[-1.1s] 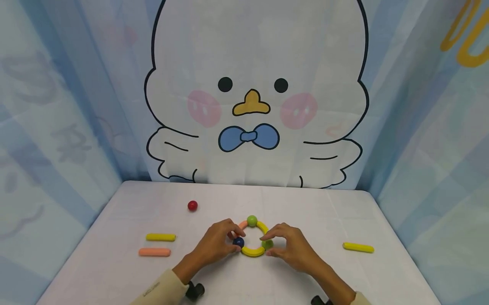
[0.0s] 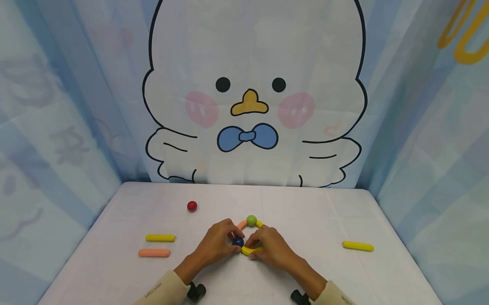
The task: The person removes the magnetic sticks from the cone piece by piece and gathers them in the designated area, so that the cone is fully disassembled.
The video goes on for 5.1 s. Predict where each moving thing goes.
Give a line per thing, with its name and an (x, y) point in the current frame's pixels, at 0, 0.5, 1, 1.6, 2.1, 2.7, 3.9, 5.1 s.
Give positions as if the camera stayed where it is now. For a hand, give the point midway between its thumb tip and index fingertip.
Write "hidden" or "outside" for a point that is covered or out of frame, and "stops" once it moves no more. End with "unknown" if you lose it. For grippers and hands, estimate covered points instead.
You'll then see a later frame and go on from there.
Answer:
dark blue magnetic ball: (238, 243) (236, 238) (236, 237) (232, 235) (228, 229) (228, 218) hidden (229, 212)
curved yellow magnetic stick: (252, 252) (256, 253) (258, 253) (261, 254) (269, 258) (276, 259) (282, 258) (282, 258)
curved pink magnetic stick: (241, 225) (240, 223) (241, 222) (240, 222) (240, 220) (240, 215) hidden (243, 212)
left hand: (244, 243) (241, 238) (241, 237) (238, 235) (234, 229) (233, 218) (259, 224) (278, 237)
right hand: (248, 250) (253, 253) (263, 236) (267, 237) (273, 238) (274, 240) (281, 238) (281, 250)

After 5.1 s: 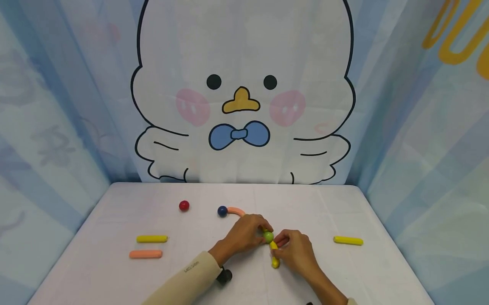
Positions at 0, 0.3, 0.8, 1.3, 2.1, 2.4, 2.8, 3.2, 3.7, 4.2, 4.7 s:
dark blue magnetic ball: (222, 211) (222, 211) (222, 211) (223, 208) (229, 204) (229, 204) (235, 203) stops
green magnetic ball: (268, 236) (268, 237) (267, 237) (264, 237) (258, 235) (256, 234) (252, 234) (251, 234) (250, 235) (249, 234) (237, 232)
green magnetic ball: hidden hidden (244, 217) (245, 216) (252, 211) (253, 211) (258, 212) stops
curved yellow magnetic stick: (275, 255) (281, 257) (310, 249) (328, 254) (333, 256) stops
curved yellow magnetic stick: hidden hidden hidden hidden (258, 217) (259, 221) (263, 225) (262, 226) stops
curved pink magnetic stick: (236, 211) (236, 211) (236, 211) (236, 208) (242, 204) (243, 203) (248, 203) stops
left hand: (271, 234) (270, 234) (271, 236) (270, 238) (263, 236) (264, 234) (259, 232) (256, 235) (255, 235) (254, 235) (242, 232)
right hand: (274, 247) (278, 248) (308, 240) (325, 245) (330, 248) (328, 241) (309, 233) (284, 225) (262, 222) stops

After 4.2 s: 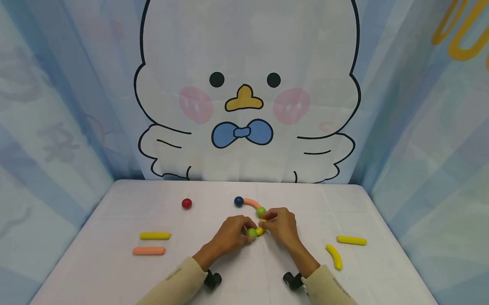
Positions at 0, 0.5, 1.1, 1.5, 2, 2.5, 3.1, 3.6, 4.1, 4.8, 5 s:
green magnetic ball: (251, 233) (240, 231) (214, 215) (195, 203) (173, 198) (171, 203) stops
left hand: (256, 233) (244, 230) (219, 214) (199, 202) (178, 198) (176, 202) (176, 201) (195, 192) (237, 205) (254, 213) (254, 213)

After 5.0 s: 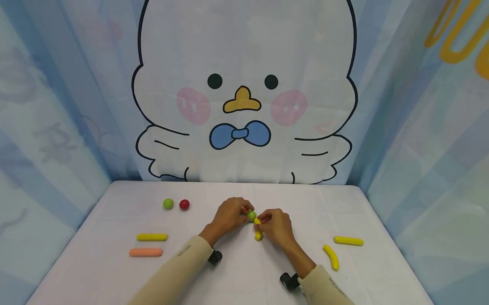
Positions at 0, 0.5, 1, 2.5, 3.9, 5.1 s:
dark blue magnetic ball: hidden hidden hidden (239, 198) (249, 203) (248, 202)
green magnetic ball: (251, 216) (250, 218) (248, 218) (242, 219) (243, 223) (238, 226)
curved yellow magnetic stick: (258, 229) (260, 233) (278, 234) (317, 252) stops
left hand: (252, 214) (251, 215) (253, 219) (250, 219) (248, 223) (243, 226)
right hand: (258, 222) (259, 225) (275, 227) (313, 245) (261, 214) (251, 209)

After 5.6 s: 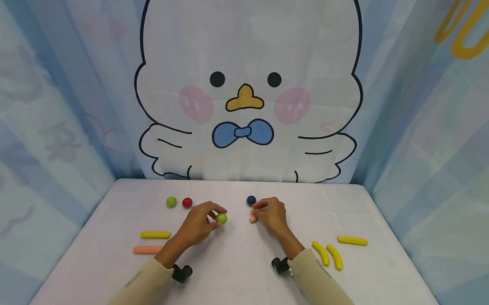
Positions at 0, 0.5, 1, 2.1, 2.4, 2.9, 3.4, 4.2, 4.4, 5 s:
dark blue magnetic ball: (251, 201) (251, 201) (251, 201) (251, 201) (246, 202) (241, 207) (239, 212) stops
green magnetic ball: (222, 219) (194, 216) (169, 214) (163, 214) stops
curved pink magnetic stick: (254, 214) (254, 215) (254, 214) (254, 214) (253, 215) (252, 215) (251, 218) (250, 223) (252, 226) (282, 232)
left hand: (226, 218) (197, 215) (172, 212) (172, 207) (192, 203) (232, 209) (243, 212) stops
right hand: (254, 208) (254, 209) (254, 209) (254, 209) (252, 209) (250, 211) (248, 213) (248, 220) (249, 222) (277, 226)

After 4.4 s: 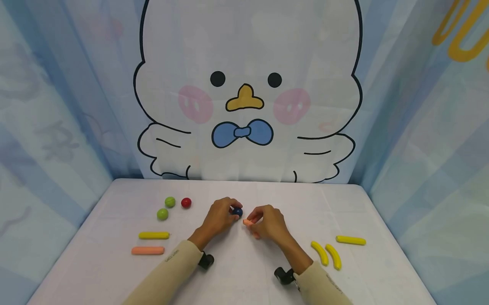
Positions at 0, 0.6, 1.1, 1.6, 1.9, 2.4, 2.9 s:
dark blue magnetic ball: (238, 213) (238, 213) (238, 213) (238, 213) (237, 213) (225, 213) (196, 215)
curved pink magnetic stick: (252, 226) (281, 232) (298, 248) (301, 253) stops
left hand: (242, 211) (242, 212) (242, 212) (242, 212) (242, 212) (229, 212) (200, 214)
right hand: (249, 223) (276, 226) (294, 241) (296, 245) stops

